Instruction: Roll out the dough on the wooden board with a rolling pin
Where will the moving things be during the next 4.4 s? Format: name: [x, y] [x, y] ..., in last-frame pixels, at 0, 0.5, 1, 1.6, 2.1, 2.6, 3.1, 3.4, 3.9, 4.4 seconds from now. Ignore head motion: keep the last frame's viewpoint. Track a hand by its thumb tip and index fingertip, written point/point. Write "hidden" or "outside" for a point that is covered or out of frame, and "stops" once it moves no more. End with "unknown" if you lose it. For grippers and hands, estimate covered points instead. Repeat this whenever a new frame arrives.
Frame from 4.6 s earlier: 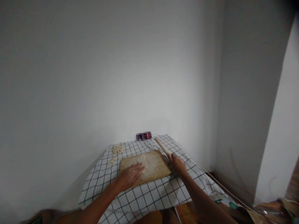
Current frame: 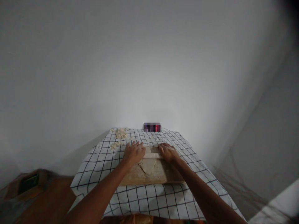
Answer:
wooden rolling pin: [151, 156] [151, 157] [150, 159] [151, 168] [152, 163] [150, 152] [150, 151] [151, 154] [151, 160] hidden

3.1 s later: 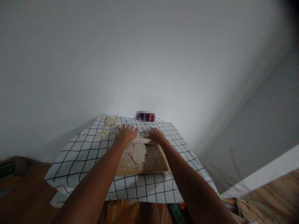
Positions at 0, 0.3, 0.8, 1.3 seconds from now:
wooden rolling pin: [141, 141] [141, 143] [141, 150] hidden
left hand: [137, 128]/[134, 128] [135, 135]/[133, 134] [133, 145]/[134, 143] unknown
right hand: [148, 134]/[149, 133] [151, 138]/[150, 137] [153, 147]/[151, 147] unknown

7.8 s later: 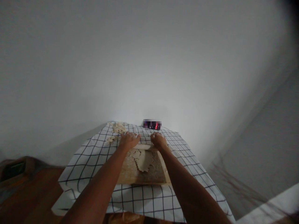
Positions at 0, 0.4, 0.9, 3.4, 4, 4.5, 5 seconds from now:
wooden rolling pin: [143, 147] [143, 146] [144, 151] [144, 147] [146, 157] [145, 166] [145, 163]
left hand: [140, 135]/[137, 137] [140, 133]/[136, 137] [136, 146]/[134, 144] [138, 138]/[135, 137] [138, 154]/[138, 151] [139, 173]/[139, 159] [140, 171]/[139, 158]
right hand: [153, 135]/[152, 135] [152, 134]/[153, 136] [152, 148]/[150, 149] unknown

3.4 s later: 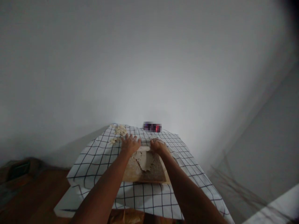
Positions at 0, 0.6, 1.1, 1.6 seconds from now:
wooden rolling pin: [144, 149] [147, 158] [146, 166] [145, 163]
left hand: [139, 140]/[137, 139] [139, 154]/[139, 152] [140, 172]/[140, 159] [141, 171]/[140, 159]

